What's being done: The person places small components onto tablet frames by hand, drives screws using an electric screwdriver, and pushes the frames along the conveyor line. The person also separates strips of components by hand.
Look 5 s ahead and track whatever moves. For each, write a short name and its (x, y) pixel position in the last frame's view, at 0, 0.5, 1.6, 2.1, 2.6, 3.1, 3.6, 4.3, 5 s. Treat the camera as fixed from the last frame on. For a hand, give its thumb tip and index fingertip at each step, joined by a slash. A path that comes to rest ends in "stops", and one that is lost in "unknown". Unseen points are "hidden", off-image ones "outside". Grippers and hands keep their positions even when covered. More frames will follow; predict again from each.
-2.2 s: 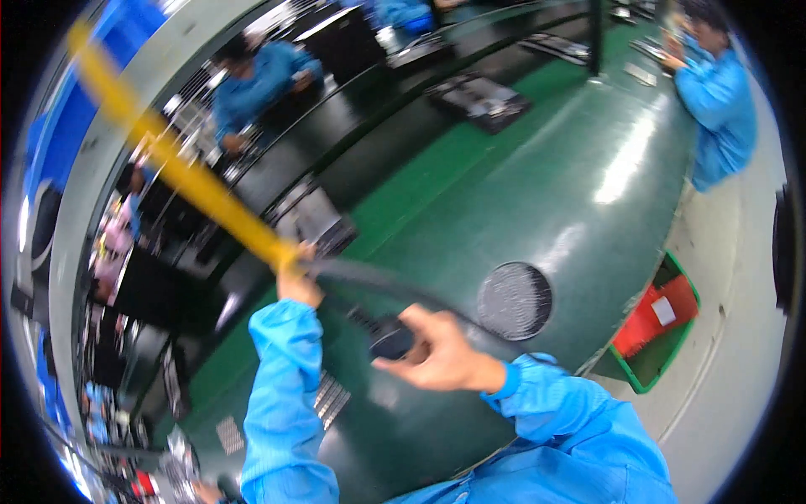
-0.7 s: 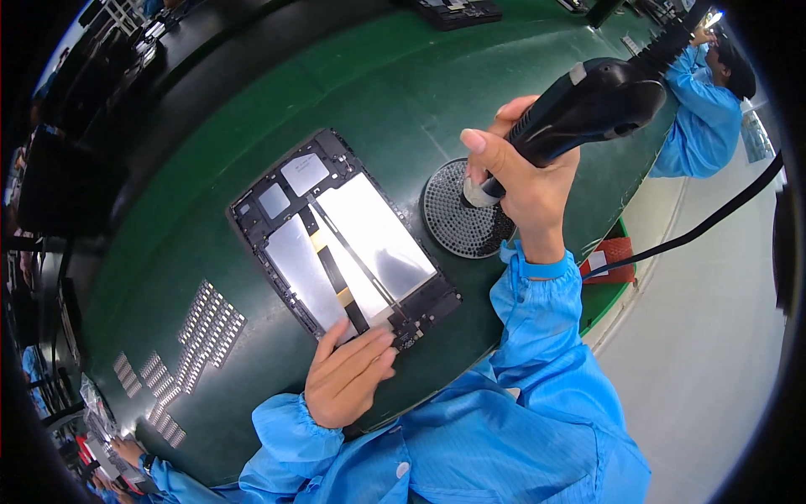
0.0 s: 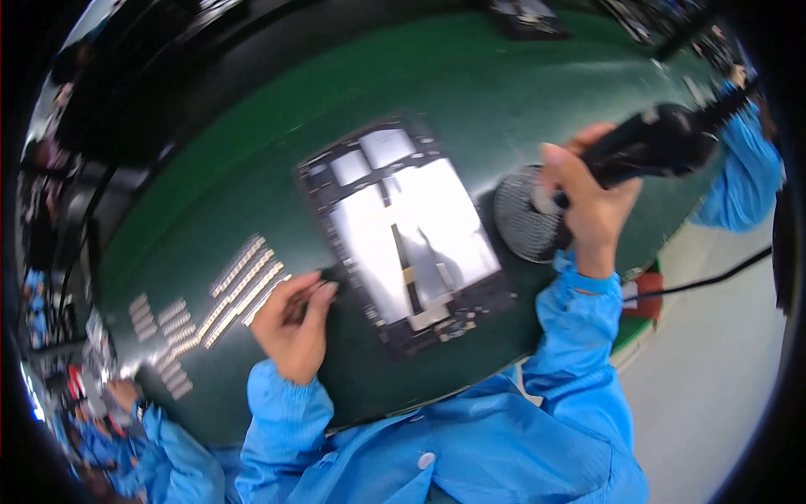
black electric screwdriver: (630, 151) (635, 187) hidden (330, 121) (317, 146) (322, 177) (440, 149) (628, 140) (611, 123)
sheet of small metal components: (249, 277) (249, 277) (249, 277) (249, 277) (249, 277) (249, 277) (277, 272) (291, 290) (294, 288)
left hand: (325, 292)/(315, 278) (332, 235)/(333, 231) (349, 221)/(343, 226) (345, 225)/(342, 227) (350, 224)/(344, 229) (256, 269)/(245, 255) (245, 297)/(229, 273) (255, 307)/(236, 290) (275, 299)/(264, 302)
right hand: (547, 149)/(575, 135) (550, 172)/(593, 128) unknown

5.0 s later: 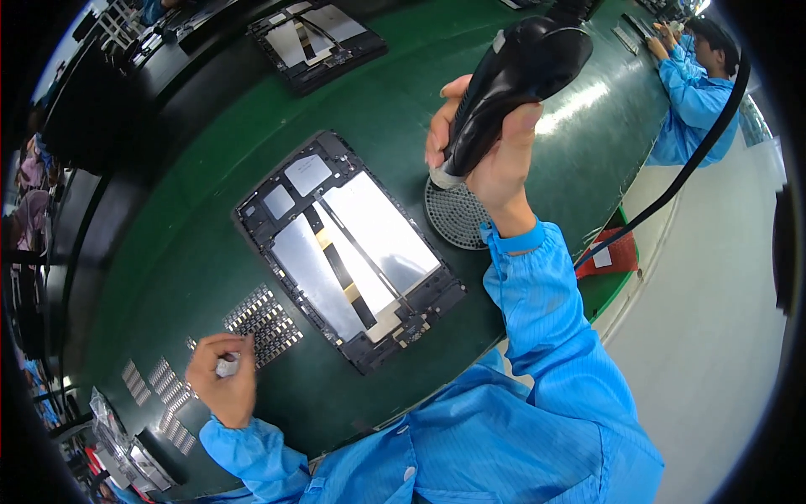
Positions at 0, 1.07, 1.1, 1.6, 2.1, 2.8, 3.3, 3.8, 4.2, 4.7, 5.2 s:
black electric screwdriver: (506, 91) (266, 151) (271, 144) (211, 168) (220, 185) (499, 116) (534, 156) (501, 197) (546, 134) (556, 87) (530, 83)
black tablet frame with silver panels: (349, 248) (349, 248) (349, 248) (349, 248) (349, 248) (275, 260) (133, 201) (124, 211) stops
black tablet frame with silver panels: (317, 43) (317, 43) (317, 43) (317, 43) (317, 43) (317, 43) (317, 43) (237, 89) (255, 114) (355, 266) (368, 237)
sheet of small metal components: (262, 326) (220, 327) stops
left hand: (246, 340)/(237, 345) (266, 320)/(258, 319) (263, 318)/(255, 316) (250, 315)/(244, 311) (316, 348)/(312, 329) (341, 352)/(316, 331) (147, 257)/(135, 239) (231, 165)/(232, 119) (241, 185)/(235, 139) (404, 382)/(388, 360) (365, 338)/(380, 324)
right hand: (535, 104)/(440, 93) (331, 153)/(223, 170) (347, 139)/(223, 163) (234, 170)/(198, 184) (244, 209)/(208, 213) (631, 142)/(423, 71) (603, 169)/(467, 130) (503, 211)/(426, 195) (580, 150)/(448, 113) (593, 110)/(486, 79) (560, 97)/(470, 82)

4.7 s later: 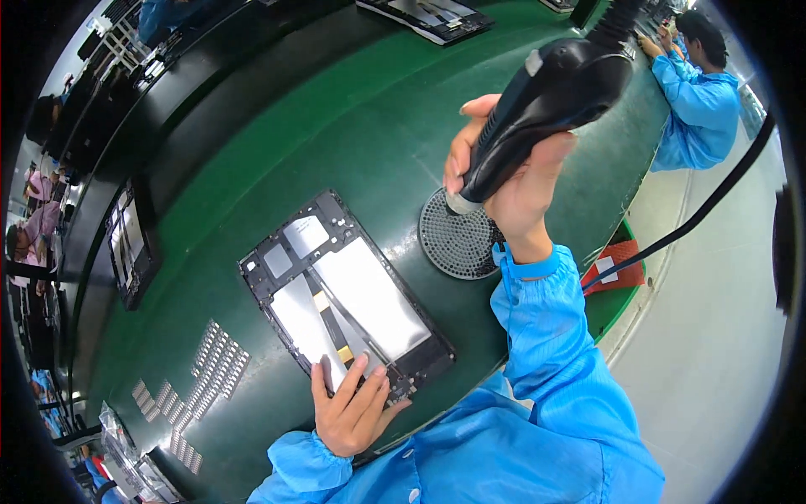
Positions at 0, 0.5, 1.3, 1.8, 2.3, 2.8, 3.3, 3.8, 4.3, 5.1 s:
black electric screwdriver: (535, 113) (508, 109) (537, 130) (222, 221) (217, 238) (202, 239) (206, 258) (386, 236) (556, 140) (535, 142)
black tablet frame with silver panels: (345, 300) (352, 275) (339, 287) stops
sheet of small metal components: (220, 358) (220, 358) (220, 358) (220, 358) (220, 358) (220, 358) (220, 358) (220, 358) (250, 358) (257, 357)
left hand: (397, 410)/(379, 390) (352, 371)/(364, 361) (285, 335)/(279, 325) (289, 285)/(284, 283) (292, 284)/(289, 281) (292, 283)/(284, 283) (293, 279)/(287, 283) (196, 364)/(185, 354) (223, 375)/(208, 364) (265, 368)/(259, 370)
right hand: (577, 138)/(461, 109) (539, 126)/(446, 112) (630, 159)/(473, 83) (251, 278)/(209, 229) (244, 266)/(201, 230) (224, 258)/(192, 242) (218, 299)/(204, 267) (354, 326)/(340, 122) (455, 171)/(488, 131) (438, 180)/(464, 146)

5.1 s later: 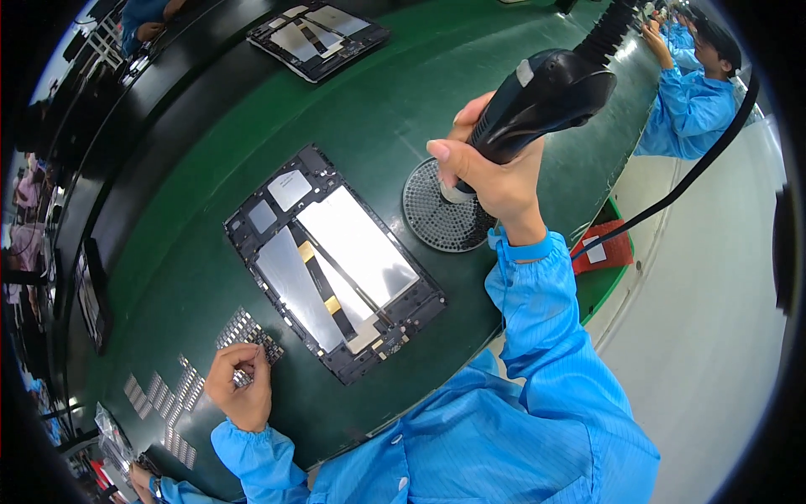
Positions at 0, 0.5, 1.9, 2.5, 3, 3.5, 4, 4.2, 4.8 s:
black electric screwdriver: (526, 111) (537, 121) (192, 196) (285, 135) (426, 206) (372, 223) (286, 234) (298, 226) (357, 176)
black tablet frame with silver panels: (335, 262) (335, 262) (335, 262) (330, 250) (138, 199) (97, 234) stops
sheet of small metal components: (249, 343) (231, 349) stops
left hand: (258, 351)/(252, 354) (298, 353)/(295, 343) (243, 340)/(239, 327) (406, 345)/(390, 321) (174, 254)/(159, 244) (216, 215)/(211, 201) (214, 224)/(215, 206) (215, 216)/(212, 206) (224, 205)/(219, 194)
right hand: (432, 148)/(458, 115) (446, 143)/(472, 102) (195, 285)/(181, 251) (229, 175)/(233, 100) (349, 282)/(353, 217) (341, 297)/(315, 219) (288, 296)/(272, 212) (293, 287)/(292, 239) (312, 250)/(319, 201)

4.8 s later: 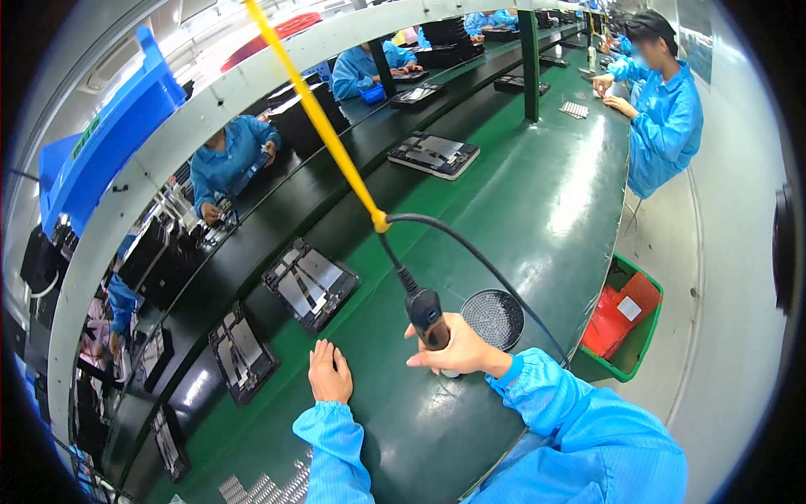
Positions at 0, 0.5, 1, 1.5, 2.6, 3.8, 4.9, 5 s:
black electric screwdriver: (428, 321) (442, 317) (440, 314) (451, 313) (434, 323) (492, 251) (479, 258) (477, 258)
black tablet frame with silver panels: (310, 285) (310, 285) (310, 285) (310, 285) (289, 296) (411, 384) (422, 383) (422, 383)
left hand: (335, 352)/(330, 345) (343, 349)/(336, 340) (345, 351)/(339, 342) (350, 347)/(344, 338) (280, 336)/(272, 315) (365, 401)/(332, 374) (373, 388)/(370, 382) (369, 395)/(365, 389)
right hand: (410, 365)/(409, 339) (419, 362)/(419, 335) (422, 359)/(420, 333) (428, 357)/(426, 332) (426, 358)/(427, 336) (453, 289)/(459, 268) (440, 301)/(448, 284) (439, 300)/(446, 281)

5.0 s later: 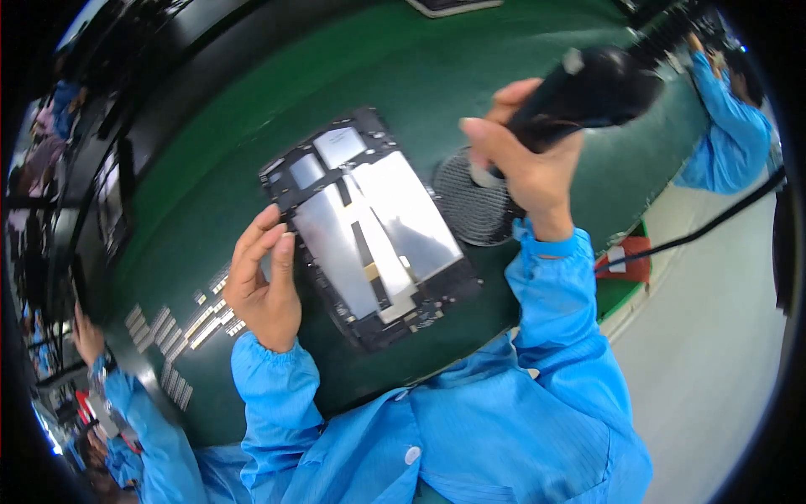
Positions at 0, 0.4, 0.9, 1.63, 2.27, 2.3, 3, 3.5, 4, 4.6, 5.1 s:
black electric screwdriver: (573, 103) (573, 145) (336, 122) (263, 143) (279, 169) (282, 169) (608, 123) (591, 114) (554, 139) (206, 140) (206, 145)
sheet of small metal components: (232, 297) (232, 297) (232, 297) (232, 297) (232, 297) (232, 297) (261, 297) (260, 299) (281, 307) (261, 306) (235, 305)
left hand: (288, 235)/(284, 222) (306, 248)/(306, 242) (315, 230)/(309, 229) (314, 228)/(310, 232) (316, 230)/(311, 230) (316, 232)/(311, 232) (232, 291)/(222, 275) (232, 298)/(222, 281) (258, 313)/(239, 301) (246, 310)/(238, 308) (243, 308)/(235, 301)
right hand: (468, 123)/(494, 100) (447, 168)/(494, 99) (260, 215)/(261, 160) (231, 232)/(219, 185) (238, 223)/(236, 179) (236, 221)/(236, 173) (504, 130)/(538, 102) (478, 129)/(510, 105) (436, 152)/(498, 72) (199, 236)/(188, 195) (202, 240)/(192, 201)

